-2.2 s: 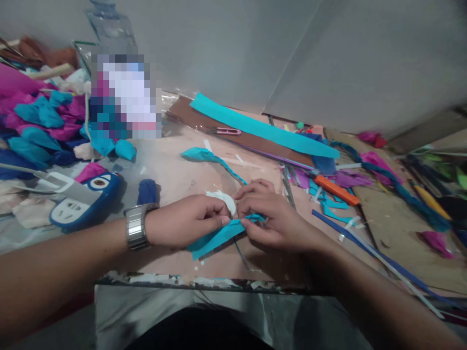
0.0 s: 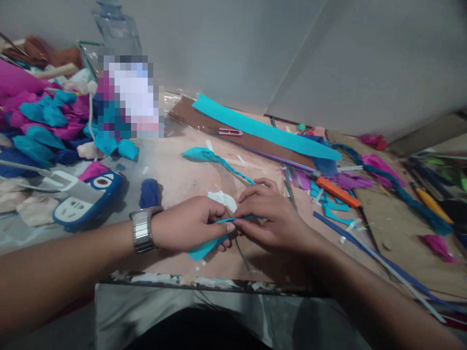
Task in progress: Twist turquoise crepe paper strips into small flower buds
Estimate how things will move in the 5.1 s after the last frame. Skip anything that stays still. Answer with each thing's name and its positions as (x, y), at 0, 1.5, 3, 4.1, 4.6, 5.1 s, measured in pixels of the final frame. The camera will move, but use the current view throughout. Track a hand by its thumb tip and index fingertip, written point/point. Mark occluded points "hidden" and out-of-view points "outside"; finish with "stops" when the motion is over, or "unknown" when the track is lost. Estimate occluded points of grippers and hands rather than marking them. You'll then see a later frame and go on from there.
partly twisted turquoise crepe paper strip: (229, 223) (235, 232) (245, 218) (235, 225) (235, 222) (231, 219)
left hand: (239, 226)/(234, 240) (234, 229)/(221, 236) (238, 222)/(224, 234) (232, 224)/(220, 234) (231, 222)/(218, 235) (229, 217)/(219, 231)
right hand: (236, 221)/(236, 221) (236, 225)/(231, 227) (238, 219)/(237, 221) (239, 220)/(237, 223) (239, 211)/(234, 213) (235, 214)/(231, 216)

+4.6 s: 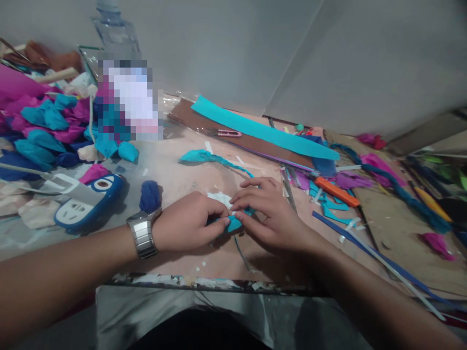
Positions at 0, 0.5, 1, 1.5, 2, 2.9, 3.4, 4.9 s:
partly twisted turquoise crepe paper strip: (234, 223) (231, 220) (219, 193) (221, 194) (223, 192) (224, 182) (222, 183) (222, 201)
left hand: (230, 222)/(218, 236) (228, 218)/(218, 231) (218, 189)/(215, 199) (214, 193)/(217, 204) (216, 187)/(218, 198) (214, 177)/(216, 181) (207, 180)/(216, 185) (227, 199)/(223, 213)
right hand: (239, 212)/(234, 213) (235, 214)/(230, 217) (221, 191)/(221, 190) (229, 189)/(229, 193) (234, 185)/(232, 190) (240, 176)/(237, 181) (238, 178)/(235, 183) (228, 195)/(227, 198)

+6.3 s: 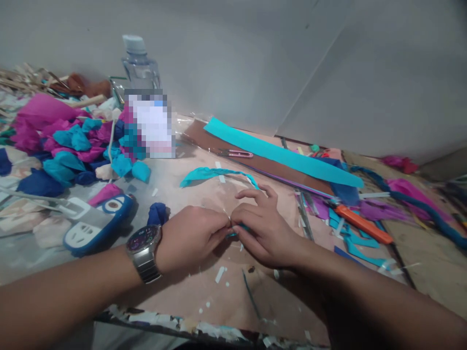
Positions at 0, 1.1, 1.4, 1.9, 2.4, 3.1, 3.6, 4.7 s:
partly twisted turquoise crepe paper strip: (233, 232) (232, 230) (232, 231) (236, 231) (232, 230) (233, 226) (233, 222) (231, 226)
right hand: (238, 226)/(234, 229) (236, 226)/(233, 230) (236, 228)/(234, 230) (240, 229)/(239, 230) (237, 229)/(236, 231) (234, 227)/(236, 228) (237, 218)/(239, 220) (235, 225)/(235, 226)

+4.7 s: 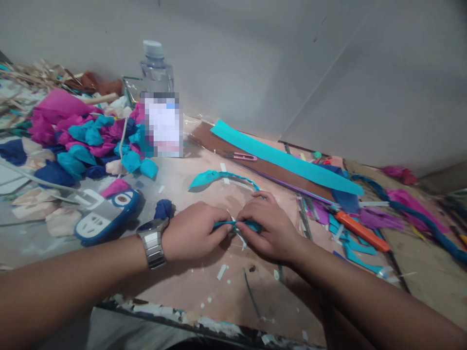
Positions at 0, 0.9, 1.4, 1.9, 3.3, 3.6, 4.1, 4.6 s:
partly twisted turquoise crepe paper strip: (235, 225) (235, 228) (235, 224) (242, 224) (246, 226) (239, 223) (238, 223) (235, 220)
left hand: (232, 226)/(225, 240) (241, 220)/(234, 237) (232, 222)/(229, 235) (235, 225)/(227, 232) (235, 227)/(228, 231) (235, 226)/(232, 230) (235, 225)/(230, 231) (234, 224)/(227, 231)

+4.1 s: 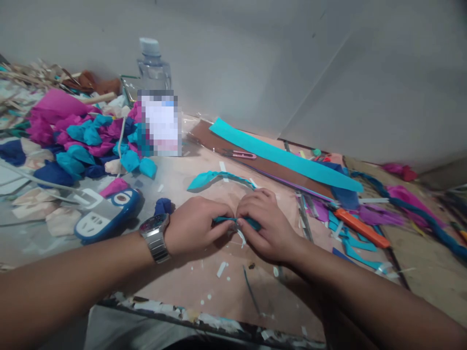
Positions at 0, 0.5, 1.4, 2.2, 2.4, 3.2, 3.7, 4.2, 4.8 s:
partly twisted turquoise crepe paper strip: (236, 221) (234, 218) (233, 220) (237, 221) (237, 220) (243, 218) (245, 218) (239, 223) (236, 218)
left hand: (234, 223)/(229, 229) (233, 222)/(226, 229) (231, 225)/(230, 239) (235, 222)/(226, 233) (236, 222)/(222, 230) (234, 224)/(221, 230) (235, 228)/(224, 228) stops

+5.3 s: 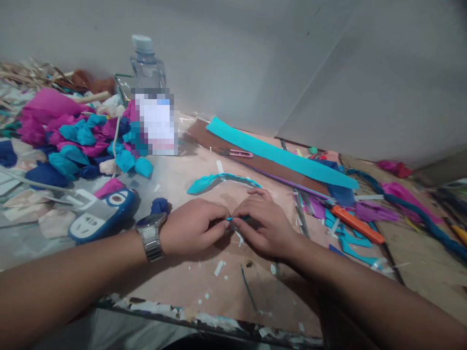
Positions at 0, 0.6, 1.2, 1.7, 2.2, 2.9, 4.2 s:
partly twisted turquoise crepe paper strip: (230, 219) (234, 221) (235, 217) (246, 221) (237, 224) (234, 218) (243, 217)
left hand: (230, 224)/(222, 235) (239, 215)/(227, 229) (234, 220)/(228, 230) (235, 228)/(225, 230) (238, 220)/(231, 231) (235, 209)/(230, 231) (235, 216)/(235, 219)

